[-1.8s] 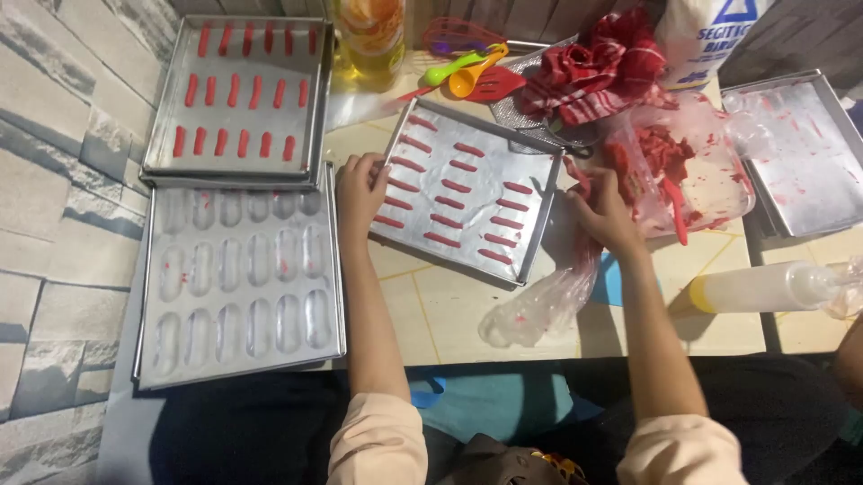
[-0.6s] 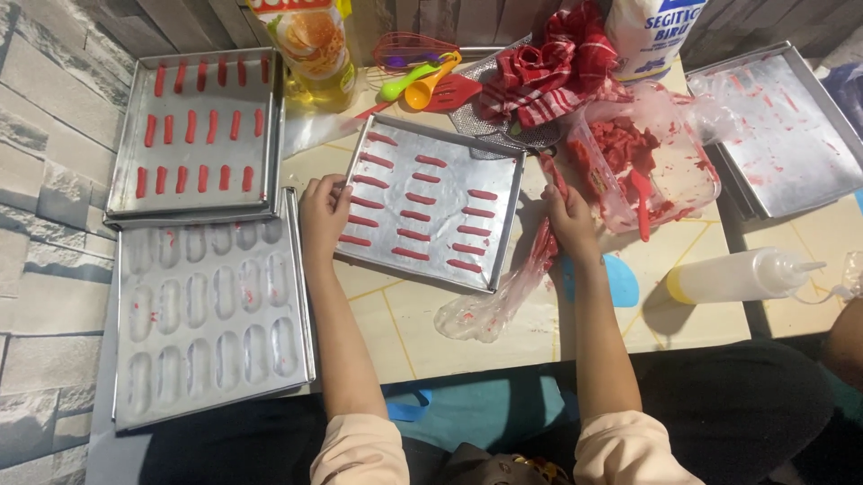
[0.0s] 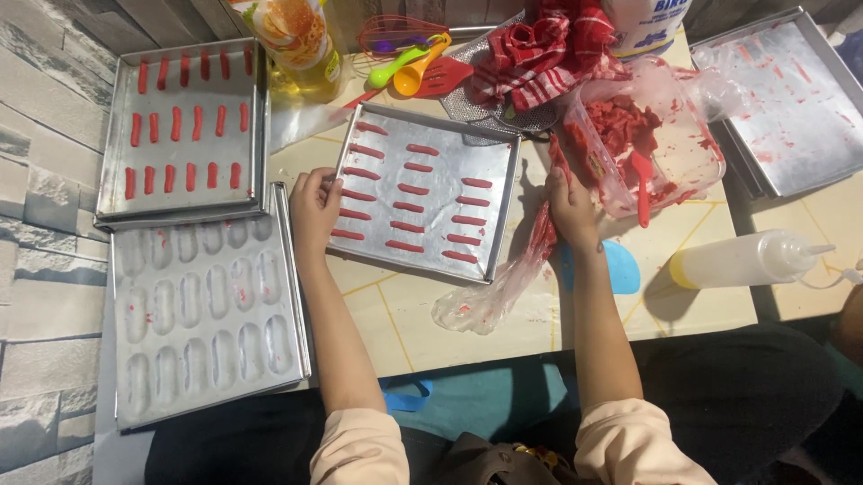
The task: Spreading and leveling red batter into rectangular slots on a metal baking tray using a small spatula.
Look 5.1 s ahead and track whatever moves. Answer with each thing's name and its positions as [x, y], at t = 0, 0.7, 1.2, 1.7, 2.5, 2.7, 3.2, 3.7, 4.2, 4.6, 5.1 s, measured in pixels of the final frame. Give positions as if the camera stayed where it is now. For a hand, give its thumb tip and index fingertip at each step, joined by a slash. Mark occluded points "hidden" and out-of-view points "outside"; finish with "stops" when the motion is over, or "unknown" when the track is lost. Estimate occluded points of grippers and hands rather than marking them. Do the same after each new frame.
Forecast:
clear plastic piping bag with red batter: [541, 240] [544, 237] [539, 238] [538, 240] [534, 243] [533, 242] [530, 246] [537, 246] [553, 224] [555, 212] [554, 207]
right hand: [554, 171]/[548, 190] [582, 180]/[569, 167] [568, 184]/[571, 187] [563, 177]/[569, 193] [558, 180]/[563, 186] [554, 183]/[560, 181] [549, 186]/[557, 184] [555, 170]/[545, 182] [529, 169]/[526, 169] [514, 155]/[517, 156] [503, 154]/[509, 158]

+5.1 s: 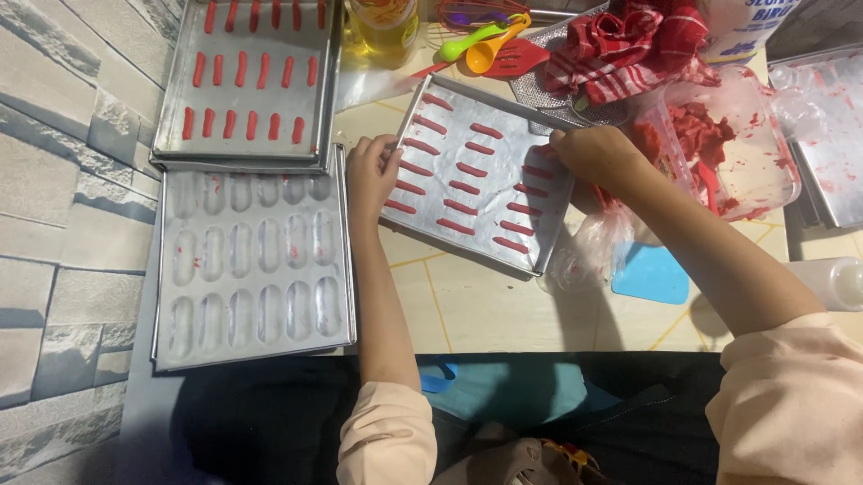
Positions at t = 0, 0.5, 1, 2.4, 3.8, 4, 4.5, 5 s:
clear plastic piping bag with red batter: [610, 206] [610, 206] [612, 204] [619, 202] [637, 213] stops
right hand: [566, 144]/[570, 149] [568, 144]/[572, 150] [571, 148]/[575, 154] [590, 157]/[583, 159] [643, 160]/[647, 152] [624, 168]/[631, 150] [657, 312]/[657, 279] [703, 226]/[713, 186]

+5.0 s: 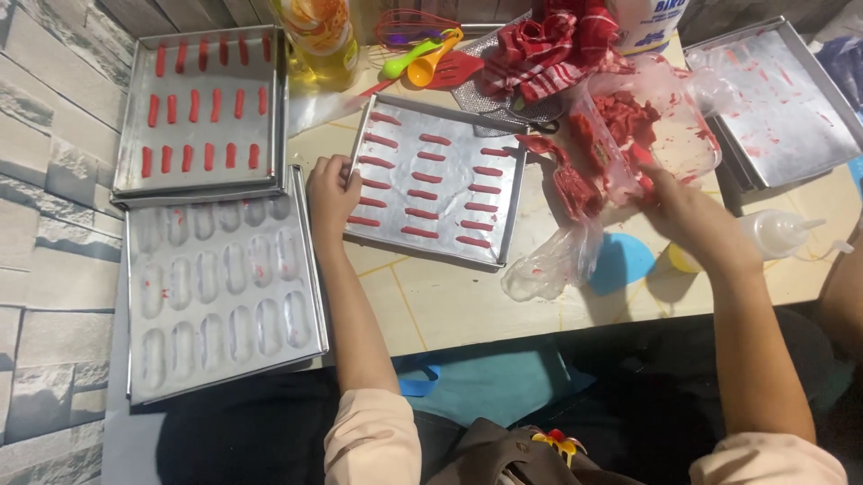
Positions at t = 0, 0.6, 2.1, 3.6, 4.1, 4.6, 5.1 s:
small red silicone spatula: [646, 178] [712, 179] [634, 238] [737, 233] [815, 190] [784, 194] [788, 198]
right hand: [643, 205]/[645, 168] [819, 190]/[778, 176] [616, 292]/[618, 270] [836, 280]/[813, 277] outside [839, 206]/[849, 206] [840, 208]/[854, 208]

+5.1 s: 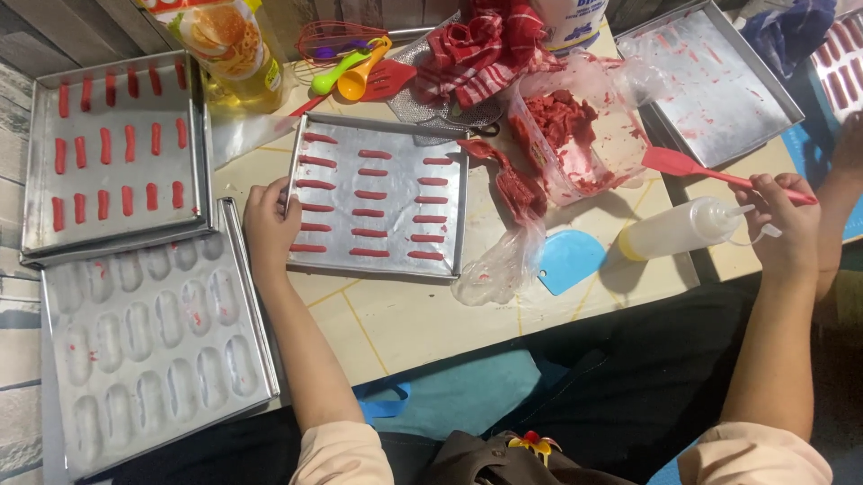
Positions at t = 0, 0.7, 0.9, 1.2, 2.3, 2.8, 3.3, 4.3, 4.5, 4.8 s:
small red silicone spatula: [721, 176] [720, 178] [727, 181] [738, 178] [739, 176] [724, 174] [761, 161] [712, 172] [721, 180] [717, 167]
right hand: [766, 183]/[779, 181] [763, 185]/[773, 184] [769, 186]/[780, 186] [781, 185]/[795, 188] [821, 175]/[786, 174] [806, 168]/[767, 156] [835, 176]/[797, 154] [755, 177]/[750, 170] [767, 181]/[763, 175] [764, 171]/[757, 167]

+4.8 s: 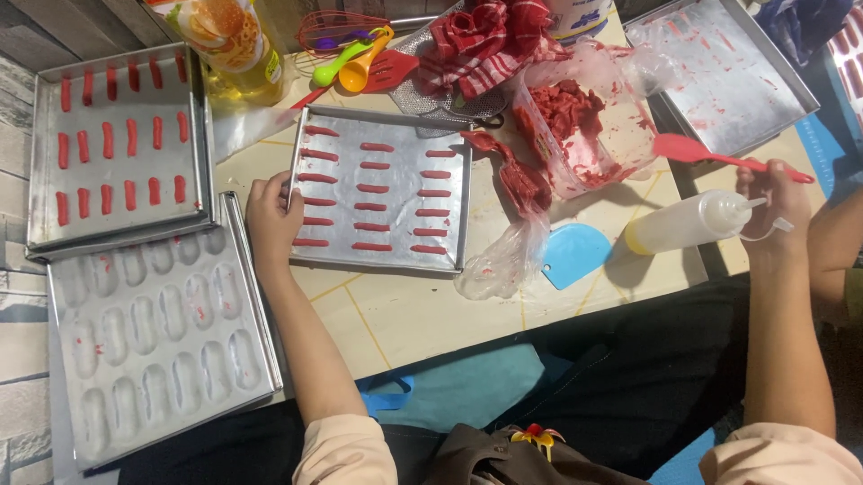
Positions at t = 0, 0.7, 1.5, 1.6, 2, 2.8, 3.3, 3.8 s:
small red silicone spatula: [728, 159] [753, 160] [701, 152] [693, 153] [703, 149] [752, 150] [727, 158] [734, 156]
right hand: [777, 164]/[770, 159] [826, 164]/[786, 165] [750, 167]/[744, 159] [739, 165]/[735, 159] [752, 158]/[750, 158] [795, 168]/[788, 168] [774, 166]/[773, 162] [801, 163]/[782, 166]

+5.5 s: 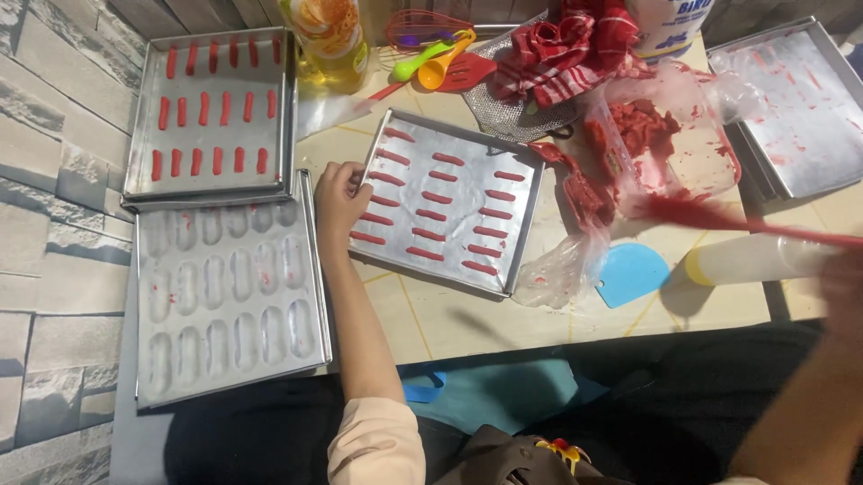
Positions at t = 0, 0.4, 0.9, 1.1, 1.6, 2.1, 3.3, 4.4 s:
small red silicone spatula: [748, 226] [549, 195] [548, 196] [537, 210] [522, 198] [520, 201] [521, 171] [595, 177]
right hand: [806, 257]/[797, 242] [573, 218]/[568, 203] [598, 214]/[583, 203] [551, 226]/[546, 219] [533, 220]/[532, 213] [533, 223]/[531, 217] [535, 181]/[532, 167] [675, 179]/[672, 170]

